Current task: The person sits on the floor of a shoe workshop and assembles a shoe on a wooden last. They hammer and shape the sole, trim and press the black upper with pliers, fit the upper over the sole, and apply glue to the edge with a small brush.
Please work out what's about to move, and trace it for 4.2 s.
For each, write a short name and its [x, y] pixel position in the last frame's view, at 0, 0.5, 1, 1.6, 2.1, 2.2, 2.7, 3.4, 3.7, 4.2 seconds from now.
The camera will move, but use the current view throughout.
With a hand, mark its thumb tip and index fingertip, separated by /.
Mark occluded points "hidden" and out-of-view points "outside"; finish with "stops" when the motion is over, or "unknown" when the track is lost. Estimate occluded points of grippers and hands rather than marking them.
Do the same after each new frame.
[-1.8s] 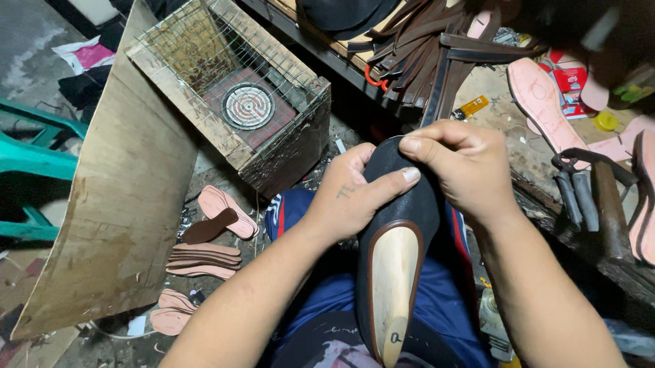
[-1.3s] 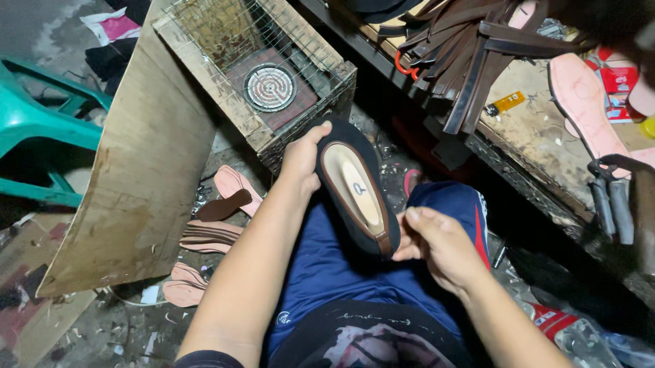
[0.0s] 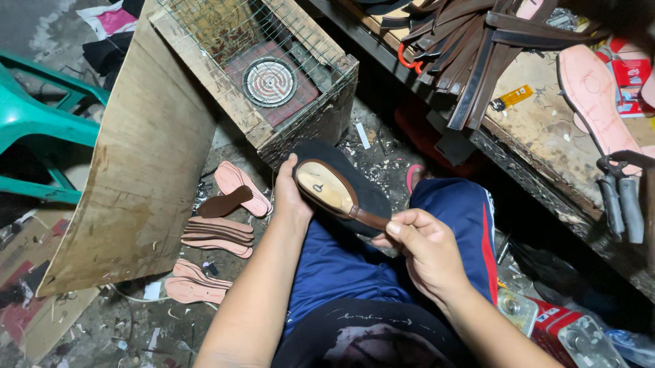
black shoe upper on wooden last: [340, 188] [295, 170] [347, 192] [400, 230] [415, 234] [416, 230] [417, 228] [355, 178] [350, 177] [350, 168]
gray-handled pincers: [619, 197] [619, 197] [619, 197] [619, 197] [619, 197] [619, 197] [619, 197] [619, 197] [619, 197] [616, 184]
wooden-handled hammer: [647, 184] [647, 184] [647, 184] [647, 184] [647, 184] [647, 184] [647, 184] outside outside outside
left hand: [292, 155]/[313, 156] [261, 131]/[258, 128] [373, 211]/[346, 181] [410, 223]/[411, 201] [429, 223]/[425, 202] [432, 219]/[425, 191] [431, 211]/[441, 195] [355, 173]/[355, 138] [348, 170]/[351, 135] [349, 163]/[343, 131]
right hand: [396, 225]/[392, 221] [398, 214]/[396, 192] [388, 216]/[397, 163] [427, 209]/[433, 173] [439, 181]/[435, 187] [443, 175]/[439, 179] [483, 182]/[473, 163] [654, 175]/outside outside [601, 186]/[640, 176]

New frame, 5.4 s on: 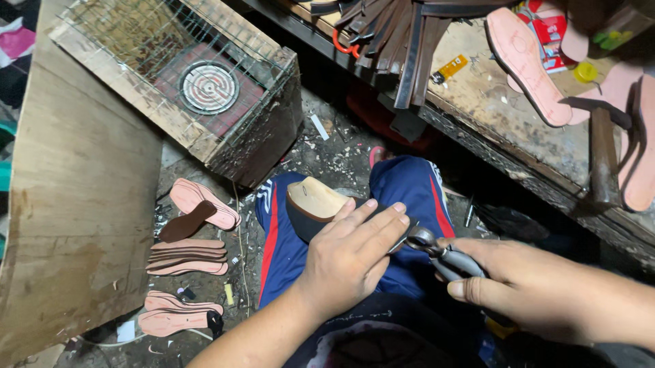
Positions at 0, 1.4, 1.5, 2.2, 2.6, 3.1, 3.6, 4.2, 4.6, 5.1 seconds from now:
black shoe upper on wooden last: [330, 217] [278, 157] [279, 156] [266, 191] [259, 184] [278, 173] [382, 228] [392, 222] stops
gray-handled pincers: [450, 261] [310, 169] [308, 168] [293, 211] [306, 200] [429, 273] [521, 118] [523, 128] stops
wooden-handled hammer: [602, 148] [602, 148] [602, 148] [602, 148] [602, 148] [602, 148] [602, 148] [622, 119] [647, 97] [534, 170]
stack of pink insoles: [640, 143] [640, 143] [640, 143] [640, 143] [640, 143] [640, 143] [640, 143] outside [609, 100] [609, 100]
left hand: [387, 253]/[403, 216] [263, 143]/[264, 123] [259, 138]/[261, 120] [255, 175]/[257, 161] [243, 166]/[242, 144] [267, 164]/[258, 127] [401, 188]/[403, 162] [421, 191]/[423, 182] [422, 190]/[424, 183] unknown
right hand: [452, 291]/[435, 265] [296, 176]/[312, 157] [291, 174]/[307, 154] [302, 236]/[308, 210] [311, 225]/[306, 186] [434, 282]/[426, 239] [514, 136]/[541, 114] [587, 164]/[616, 154] [616, 130]/[609, 126] [485, 210]/[484, 206]

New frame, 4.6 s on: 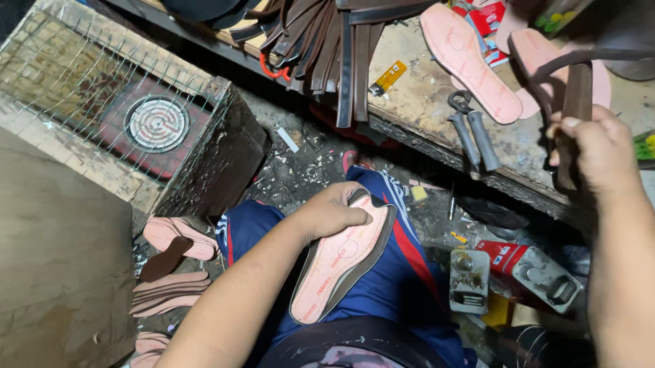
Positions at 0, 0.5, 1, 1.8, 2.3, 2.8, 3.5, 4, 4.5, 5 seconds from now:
black shoe upper on wooden last: [343, 256] [340, 257] [336, 259] [328, 259] [303, 254] [316, 257] [312, 264] [291, 296] [303, 239] [305, 240]
wooden-handled hammer: [576, 102] [454, 215] [428, 212] [582, 150] stops
right hand: [562, 127]/[555, 123] [435, 233]/[436, 225] [424, 229]/[438, 214] [410, 238]/[401, 220] [343, 249]/[344, 231] [350, 218]/[346, 213] [341, 218]/[327, 218] [309, 247]/[290, 236] [334, 271]/[327, 232] [437, 174]/[454, 158]

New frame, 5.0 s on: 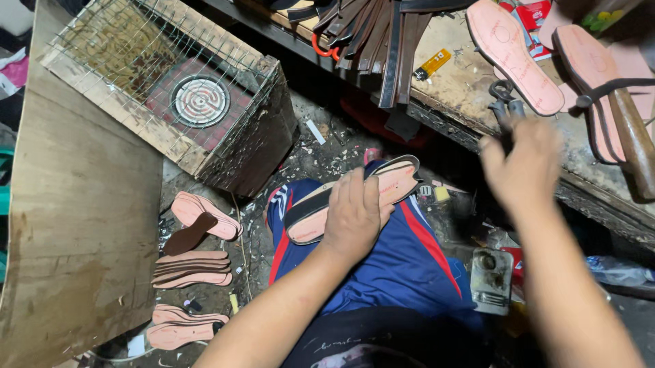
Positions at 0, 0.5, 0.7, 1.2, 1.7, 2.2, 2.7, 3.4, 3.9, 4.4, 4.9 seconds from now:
black shoe upper on wooden last: [350, 200] [351, 204] [352, 205] [350, 226] [352, 222] [352, 198] [356, 200] [365, 191] [375, 190] [363, 201] [363, 203]
gray-handled pincers: [508, 108] [528, 93] [502, 154] [421, 246] [415, 236] [390, 206] [392, 212] [410, 214] [464, 191] [474, 218] [448, 222]
left hand: [389, 207]/[372, 174] [369, 202]/[368, 180] [369, 199]/[370, 183] [381, 235]/[386, 214] [379, 227]/[379, 202] [363, 194]/[363, 171] [375, 189]/[381, 177] [380, 202]/[375, 172] [390, 202]/[377, 153] [369, 213]/[363, 176] [367, 226]/[366, 190]
right hand: [480, 150]/[499, 135] [519, 113]/[519, 111] [487, 162]/[473, 156] [418, 267]/[419, 230] [410, 248]/[419, 228] [390, 223]/[405, 209] [393, 230]/[402, 208] [401, 227]/[412, 206] [423, 199]/[443, 179] [425, 223]/[449, 201] [422, 230]/[432, 210]

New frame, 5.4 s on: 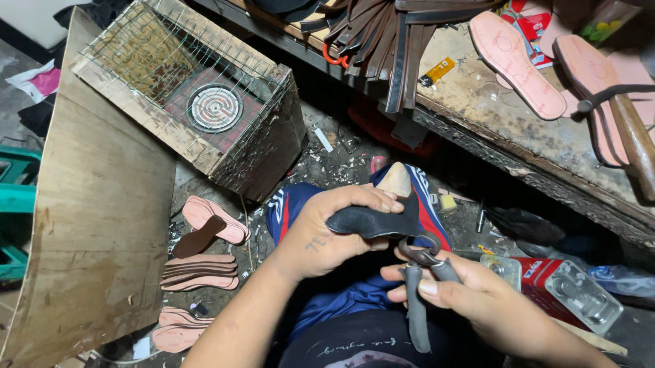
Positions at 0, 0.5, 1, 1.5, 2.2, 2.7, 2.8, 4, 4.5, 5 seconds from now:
black shoe upper on wooden last: [381, 213] [354, 196] [320, 206] [322, 215] [320, 219] [329, 216] [330, 215] [248, 223] [264, 231] [282, 242]
gray-handled pincers: [424, 278] [370, 223] [305, 238] [334, 256] [314, 245] [319, 243] [321, 243] [319, 254] [344, 273] [358, 282]
left hand: [381, 244]/[386, 213] [342, 210]/[328, 185] [282, 244]/[287, 214] [289, 260]/[298, 231] [281, 245]/[291, 219] [300, 229]/[308, 211] [302, 228]/[309, 211] [247, 230]/[235, 200] [276, 253]/[275, 214] [298, 266]/[298, 231]
right hand: [427, 284]/[396, 259] [355, 226]/[368, 216] [302, 257]/[310, 241] [335, 275]/[340, 258] [321, 264]/[329, 249] [327, 267]/[334, 251] [329, 265]/[333, 249] [324, 264]/[302, 239] [339, 264]/[307, 264] [347, 288]/[335, 277]

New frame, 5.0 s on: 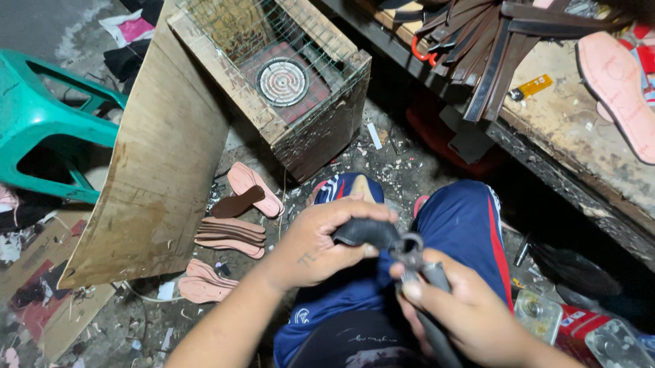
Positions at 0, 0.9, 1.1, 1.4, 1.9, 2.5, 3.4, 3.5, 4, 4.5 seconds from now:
black shoe upper on wooden last: [363, 223] [428, 207] [438, 208] [432, 208] [426, 224] [439, 199] [431, 204] [433, 195] [432, 192] [430, 204]
gray-handled pincers: [422, 281] [535, 244] [552, 217] [551, 221] [511, 270] [514, 228] [499, 221] [494, 207] [490, 214] [485, 222]
left hand: [374, 250]/[383, 216] [458, 221]/[472, 192] [465, 228]/[480, 200] [465, 228]/[477, 197] [462, 244]/[480, 218] [479, 203]/[487, 180] [473, 213]/[474, 188] [473, 202]/[475, 173] [465, 200]/[479, 175] [463, 214]/[483, 188]
right hand: [411, 284]/[396, 271] [499, 250]/[508, 232] [512, 224]/[529, 207] [520, 235]/[523, 226] [500, 280]/[510, 268] [493, 213]/[486, 216] [485, 226]/[505, 211] [476, 208]/[493, 197] [478, 220]/[487, 211] [478, 227]/[492, 227]

